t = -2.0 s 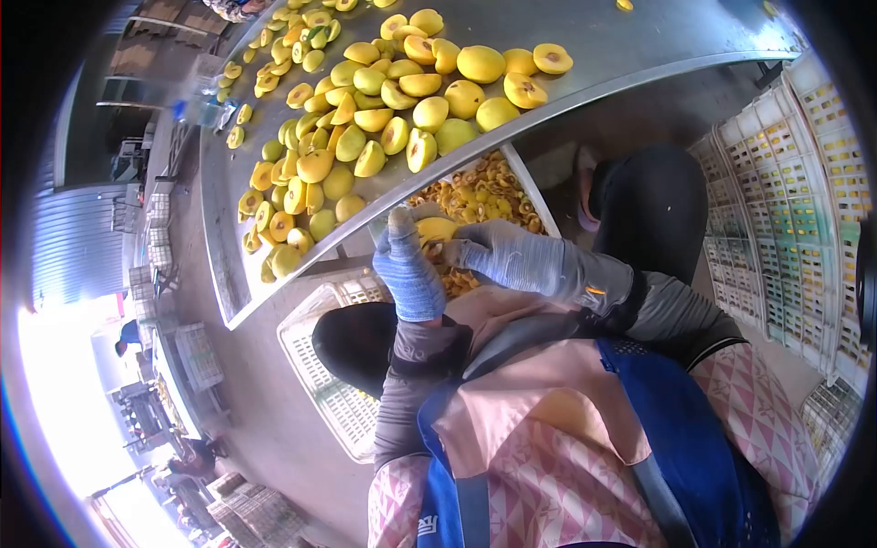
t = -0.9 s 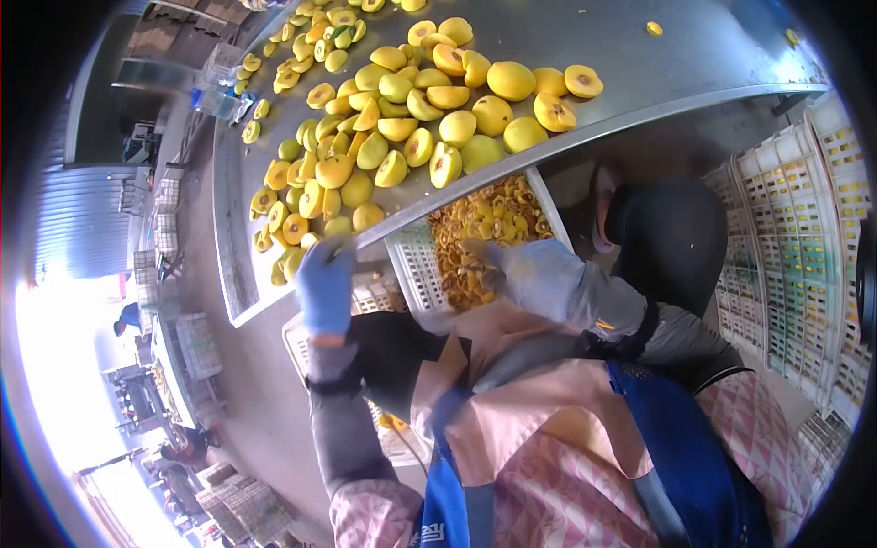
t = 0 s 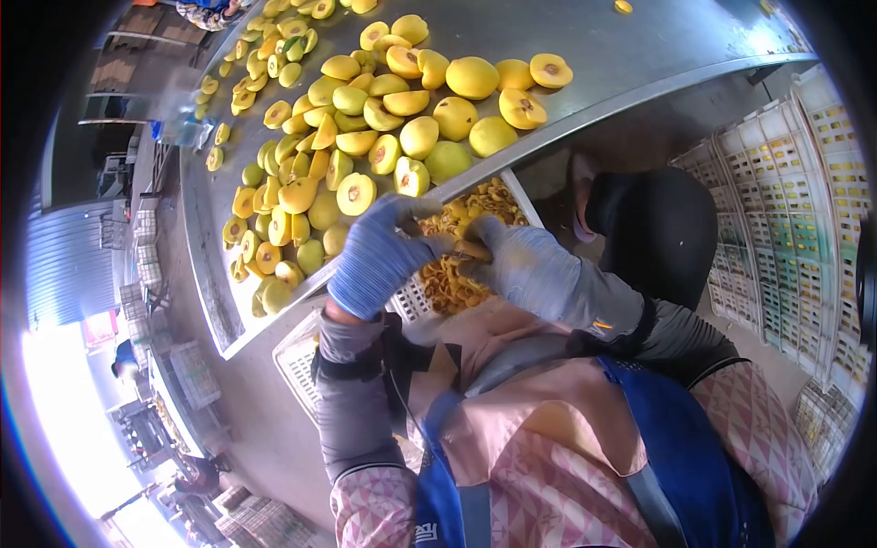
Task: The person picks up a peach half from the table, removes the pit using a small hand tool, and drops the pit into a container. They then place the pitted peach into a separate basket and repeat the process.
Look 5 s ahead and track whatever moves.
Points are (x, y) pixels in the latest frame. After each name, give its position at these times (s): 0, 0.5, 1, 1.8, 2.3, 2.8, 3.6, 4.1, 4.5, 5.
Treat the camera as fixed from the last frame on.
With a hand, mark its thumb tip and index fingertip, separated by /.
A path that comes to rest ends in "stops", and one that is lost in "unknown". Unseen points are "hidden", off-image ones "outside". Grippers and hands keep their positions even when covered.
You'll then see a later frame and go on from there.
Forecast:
metal loop pitting tool: (463, 248) (462, 250) (470, 265) (446, 241) (445, 242) (446, 252) (453, 254) (451, 270) (462, 287) (471, 265)
yellow peach half: (384, 153) (384, 153) (384, 154) (416, 233) (412, 238) (418, 239) (426, 234) (421, 255) (301, 398) hidden
left hand: (437, 236)/(435, 216) (457, 238)/(452, 232) (379, 162)/(364, 140) (368, 211)/(410, 190) (359, 241)/(399, 200) (369, 237)/(414, 204) (407, 220)/(420, 211) (371, 235)/(416, 227) (274, 384)/(290, 380) (432, 139)/(411, 111)
right hand: (466, 266)/(476, 241) (475, 271)/(476, 243) (482, 281)/(489, 256) (450, 260)/(449, 239) (448, 269)/(459, 244) (450, 275)/(462, 252) (455, 276)/(459, 266) (458, 274)/(459, 273) (474, 298)/(473, 275) (485, 278)/(489, 261)

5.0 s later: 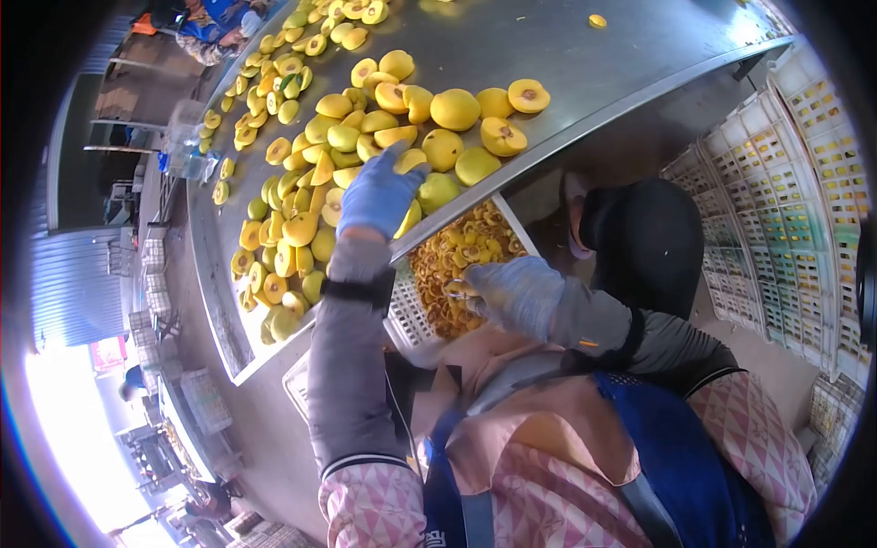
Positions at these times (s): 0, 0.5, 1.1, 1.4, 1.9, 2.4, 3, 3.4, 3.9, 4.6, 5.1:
metal loop pitting tool: (462, 289) (441, 271) (444, 248) (457, 235) (435, 276) (437, 278) (440, 291) (438, 293) (442, 289) (439, 295) (446, 302)
round yellow peach half: (410, 163) (388, 247) (413, 252) (434, 254) (409, 276) (420, 275) (427, 282) (431, 277) (432, 274) (433, 281) (322, 390)
left hand: (420, 172)/(400, 147) (336, 234)/(379, 210) (375, 276)/(383, 222) (450, 283)/(399, 219) (360, 275)/(392, 239) (388, 281)/(397, 243) (386, 272)/(420, 250) (394, 268)/(429, 254) (399, 274)/(419, 252) (396, 274)/(426, 261) (283, 379)/(309, 366)
right hand: (475, 301)/(479, 285) (449, 298)/(461, 273) (440, 271)/(444, 254) (452, 242)/(432, 242) (441, 301)/(454, 278) (444, 298)/(453, 278) (442, 315)/(456, 293) (439, 322)/(443, 312) (443, 308)/(450, 307) (448, 303)/(459, 295) (458, 317)/(462, 296)

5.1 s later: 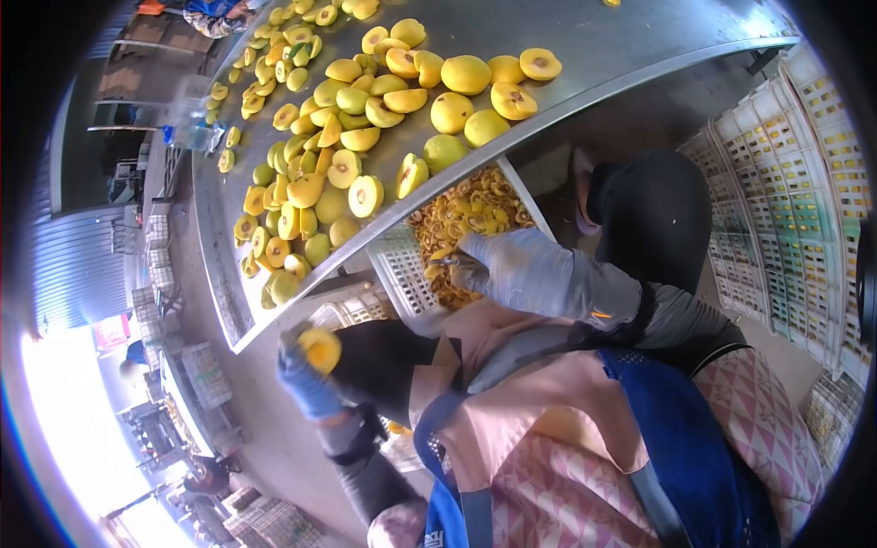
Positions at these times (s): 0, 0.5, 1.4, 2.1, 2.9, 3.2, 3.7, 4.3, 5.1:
metal loop pitting tool: (451, 260) (457, 272) (471, 202) (467, 209) (475, 210) (491, 199) (531, 159) (457, 198) (439, 244)
large golden peach half: (513, 100) (513, 100) (513, 100) (513, 100) (513, 100) (513, 100) (472, 99) (419, 250) (421, 247)
greenish-yellow peach half: (486, 129) (486, 129) (486, 129) (493, 126) (436, 104) (446, 108) (461, 113) (478, 121) (478, 121)
left hand: (280, 338)/(307, 326) (432, 294)/(429, 240) (417, 122)/(404, 90) (475, 131)/(489, 107) (417, 103)/(438, 88) (495, 100)/(471, 81) (491, 90)/(474, 78) (379, 226)/(426, 206) (365, 238)/(403, 205)
right hand: (462, 276)/(468, 255) (462, 285)/(469, 261) (472, 226)/(488, 203) (470, 229)/(483, 207) (482, 232)/(486, 208) (496, 217)/(500, 197) (514, 185)/(509, 165) (455, 232)/(463, 221) (439, 271)/(453, 246)

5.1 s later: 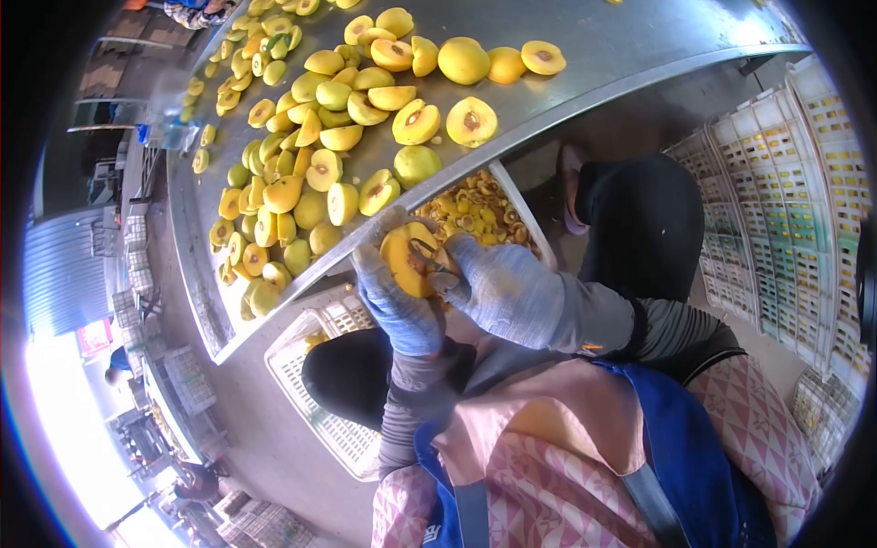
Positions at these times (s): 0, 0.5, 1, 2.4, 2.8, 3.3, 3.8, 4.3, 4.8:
metal loop pitting tool: (433, 259) (436, 259) (436, 260) (441, 271) (439, 270) (446, 267) (439, 277) (447, 283) (442, 273)
large golden peach half: (411, 259) (414, 259) (417, 256) (427, 253) (428, 251) (423, 251) (416, 265) (427, 264) (381, 297)
left hand: (351, 255)/(392, 215) (358, 247)/(407, 212) (360, 233)/(417, 214) (375, 227)/(425, 215) (385, 225)/(426, 219) (383, 221)/(417, 223) (365, 241)/(417, 226) (385, 235)/(428, 236) (321, 273)/(370, 259)
right hand: (435, 290)/(449, 260) (438, 288)/(450, 253) (437, 287)/(446, 256) (447, 299)/(456, 276) (443, 300)/(450, 296) (450, 289)/(450, 258) (447, 291)/(453, 270) (455, 299)/(456, 272) (450, 298)/(463, 272)

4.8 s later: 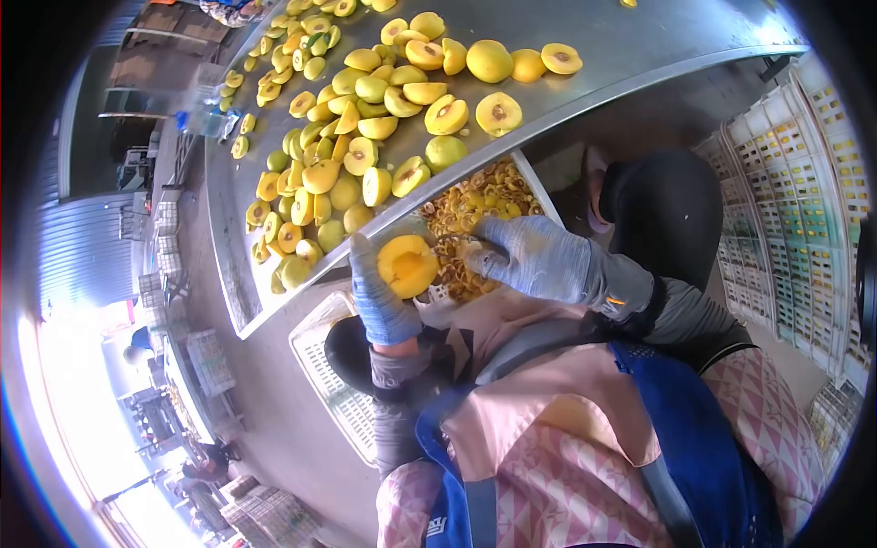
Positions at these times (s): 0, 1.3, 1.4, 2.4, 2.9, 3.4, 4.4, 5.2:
metal loop pitting tool: (463, 242) (472, 219) (478, 208) (457, 266) (453, 214) (458, 221) stops
yellow peach half with dark spot: (445, 115) (450, 109) (457, 109) (458, 204) (445, 201) (452, 204) (457, 190) (453, 199)
left hand: (354, 236)/(399, 229) (446, 119)/(428, 123) (463, 118)/(440, 108) (412, 191)/(433, 176) (415, 204)/(417, 180) (408, 210)/(432, 186) (448, 206)/(418, 174) (424, 212)/(429, 188)
right hand: (470, 265)/(483, 245) (487, 237)/(501, 216) (490, 233)/(506, 210) (458, 281)/(458, 249) (458, 247)/(471, 222) (458, 245)/(477, 227) (474, 259)/(448, 224) (458, 248)/(470, 230)

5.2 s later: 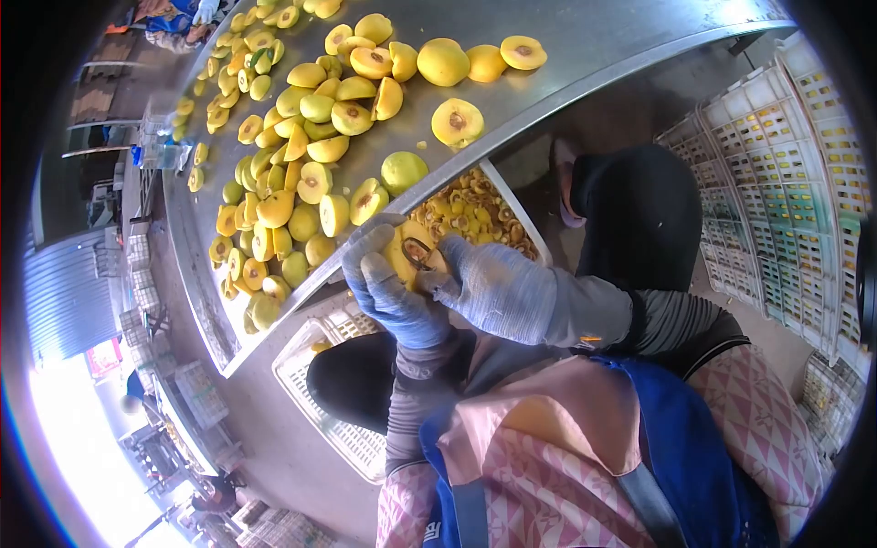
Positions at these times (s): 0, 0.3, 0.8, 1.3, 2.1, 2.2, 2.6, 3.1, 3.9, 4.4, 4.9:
metal loop pitting tool: (425, 256) (422, 264) (417, 284) (360, 398) (385, 352) (394, 341) (418, 299) (422, 289) (416, 292) stops
yellow peach half with dark spot: (410, 253) (408, 260) (402, 298) (336, 364) (363, 364) (372, 350) (399, 300) (406, 288) (402, 289) stops
left hand: (382, 260)/(384, 227) (360, 250)/(384, 230) (361, 289)/(392, 264) (307, 368)/(313, 338) (331, 376)/(339, 340) (335, 357)/(349, 324) (352, 301)/(376, 270) (364, 293)/(384, 264) (364, 279)/(384, 260) (354, 283)/(380, 261) (357, 284)/(382, 263)
right hand: (425, 290)/(437, 264) (426, 298)/(446, 268) (411, 305)/(415, 272) (363, 417)/(364, 389) (389, 380)/(392, 341) (401, 372)/(404, 331) (424, 328)/(428, 284) (423, 317)/(430, 282) (428, 321)/(428, 280) (423, 318)/(425, 281) (420, 323)/(427, 290)

